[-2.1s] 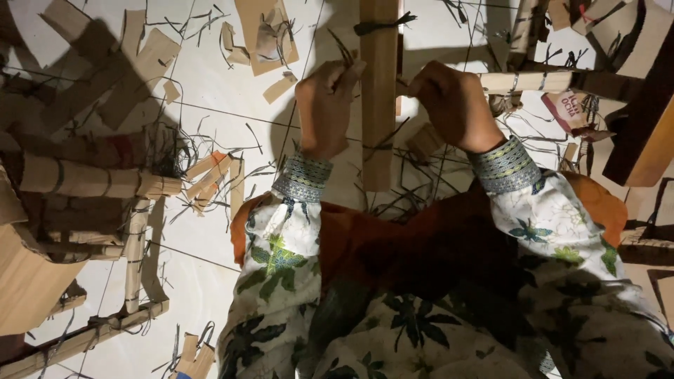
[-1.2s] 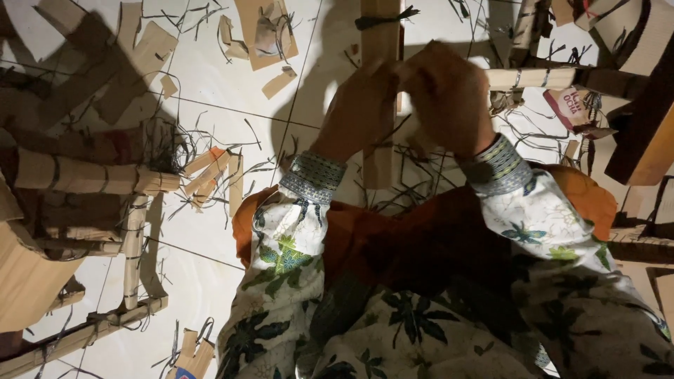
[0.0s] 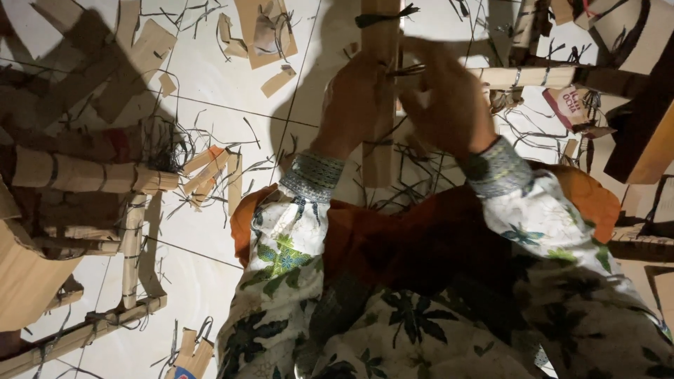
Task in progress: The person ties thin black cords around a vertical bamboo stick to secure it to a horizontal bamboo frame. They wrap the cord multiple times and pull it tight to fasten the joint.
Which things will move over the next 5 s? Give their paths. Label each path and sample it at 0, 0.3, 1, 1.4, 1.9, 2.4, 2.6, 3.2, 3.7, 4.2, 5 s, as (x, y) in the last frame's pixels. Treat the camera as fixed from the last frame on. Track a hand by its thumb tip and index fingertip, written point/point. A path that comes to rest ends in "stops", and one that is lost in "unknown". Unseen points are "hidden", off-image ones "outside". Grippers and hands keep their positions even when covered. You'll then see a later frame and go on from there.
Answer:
thin black cord: (398, 72) (387, 74) (380, 73) (387, 73) (387, 73) (389, 74) (401, 71) (398, 76) (395, 78) (403, 81) (402, 79)
left hand: (383, 70)/(385, 69) (385, 76)/(387, 68) (371, 61)/(368, 55) (379, 83)/(378, 76) (369, 86)/(376, 79) (365, 82)/(374, 84) (387, 77)/(387, 80) (382, 68)/(385, 80) (375, 63)/(375, 74) (385, 62)/(388, 70) (406, 76)/(406, 78)
right hand: (404, 79)/(403, 40) (391, 80)/(389, 62) (400, 79)/(397, 90) (399, 79)/(397, 83) (404, 73)/(400, 81) (419, 67)/(413, 77) (427, 60)/(428, 69) (407, 74)/(401, 80) (418, 77)/(411, 90) (423, 78)/(418, 86) (428, 73)/(417, 83)

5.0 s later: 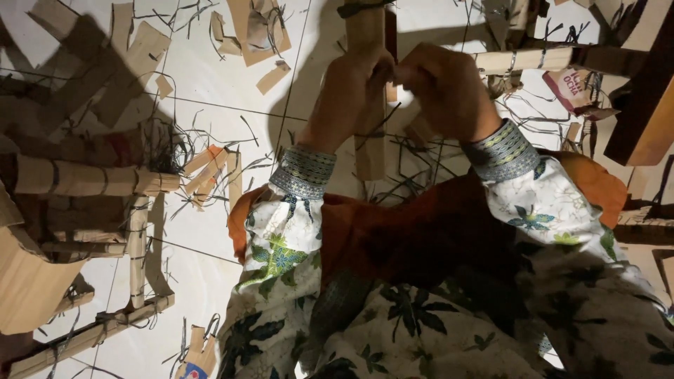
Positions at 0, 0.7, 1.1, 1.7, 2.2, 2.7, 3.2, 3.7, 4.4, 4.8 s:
thin black cord: (390, 72) (388, 63) (385, 60) (378, 58) (375, 56) (380, 64) stops
left hand: (394, 68)/(394, 71) (386, 68)/(384, 68) (385, 63)/(382, 64) (379, 55)/(371, 44) (377, 58)/(370, 40) (381, 72)/(368, 27) (385, 66)/(367, 34) (382, 68)/(373, 41) (382, 71)/(372, 41) (395, 75)/(381, 52)
right hand: (416, 65)/(406, 75) (395, 55)/(390, 61) (392, 53)/(395, 65) (401, 59)/(397, 56) (388, 67)/(388, 53) (392, 63)/(403, 57) (390, 60)/(402, 61) (394, 58)/(387, 61) (385, 67)/(384, 63) (401, 73)/(385, 68)

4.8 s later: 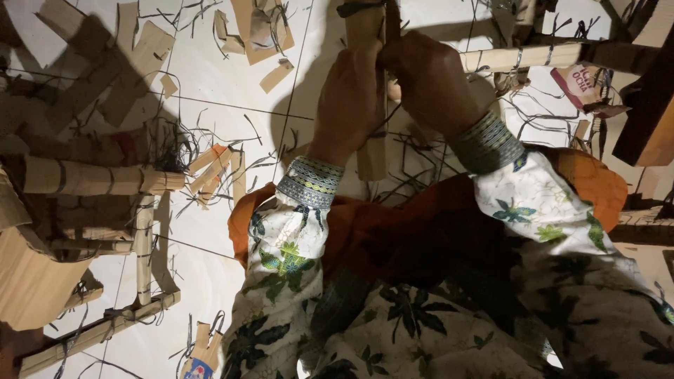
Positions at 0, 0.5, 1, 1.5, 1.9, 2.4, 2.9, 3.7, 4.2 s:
left hand: (395, 72)/(380, 49) (369, 65)/(366, 66) (378, 68)/(373, 64) (382, 70)/(372, 73) (380, 76)/(380, 72) (384, 72)/(379, 70) (383, 71)/(378, 67) (361, 65)/(360, 60) (386, 58)/(374, 55)
right hand: (401, 70)/(385, 65) (390, 65)/(383, 65) (402, 57)/(389, 62) (392, 63)/(386, 65) (396, 55)/(389, 59) stops

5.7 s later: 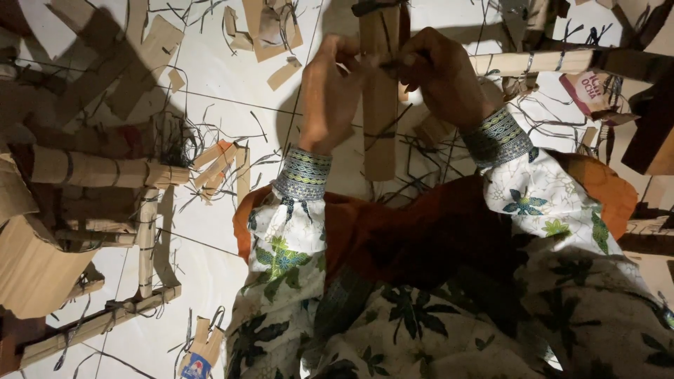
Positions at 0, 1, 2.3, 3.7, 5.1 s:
left hand: (377, 60)/(360, 58) (349, 36)/(347, 45) (393, 64)/(394, 54) (334, 55)/(338, 43) (343, 46)/(329, 29)
right hand: (405, 58)/(408, 64) (409, 58)/(406, 62) (408, 46)/(410, 56) (431, 44)/(423, 46) (431, 37)/(424, 46)

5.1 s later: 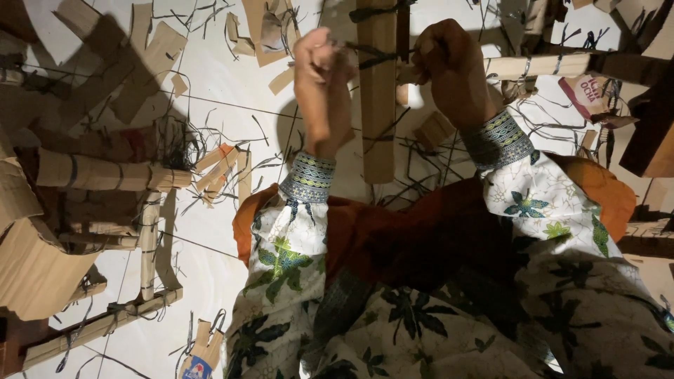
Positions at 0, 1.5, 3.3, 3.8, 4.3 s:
thin black cord: (379, 57) (373, 59) (398, 67) (404, 69) (405, 63)
left hand: (341, 50)/(327, 33) (391, 84)/(394, 87) (376, 79)/(383, 74) (396, 70)/(401, 76) (400, 66)/(401, 67)
right hand: (428, 41)/(421, 50) (375, 58)/(370, 53) (441, 61)/(440, 73) (421, 48)/(418, 62) (430, 32)/(430, 55)

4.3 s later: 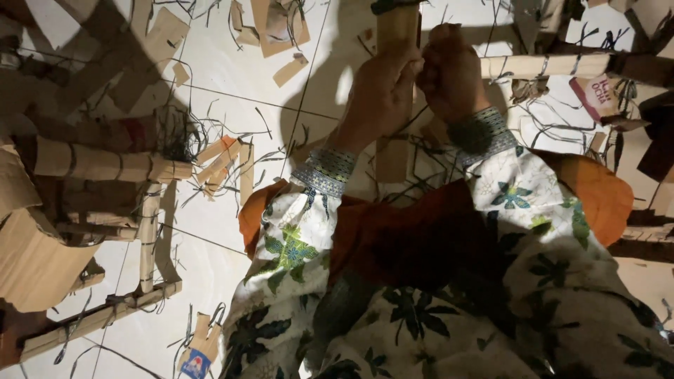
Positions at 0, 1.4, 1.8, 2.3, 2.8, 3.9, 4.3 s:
thin black cord: (419, 59) (421, 58) (414, 47) (410, 48) (411, 48) (414, 56) (409, 51)
left hand: (416, 63)/(417, 63) (420, 56)/(406, 79) (418, 53)/(407, 73) (412, 52)/(405, 68) (412, 53)/(409, 57) (409, 56)/(406, 62) (410, 56)/(408, 64)
right hand: (446, 28)/(444, 52) (479, 29)/(443, 44) (436, 49)/(417, 54) (432, 61)/(420, 51) (436, 63)/(417, 48) (427, 52)/(427, 58) (423, 45)/(413, 53)

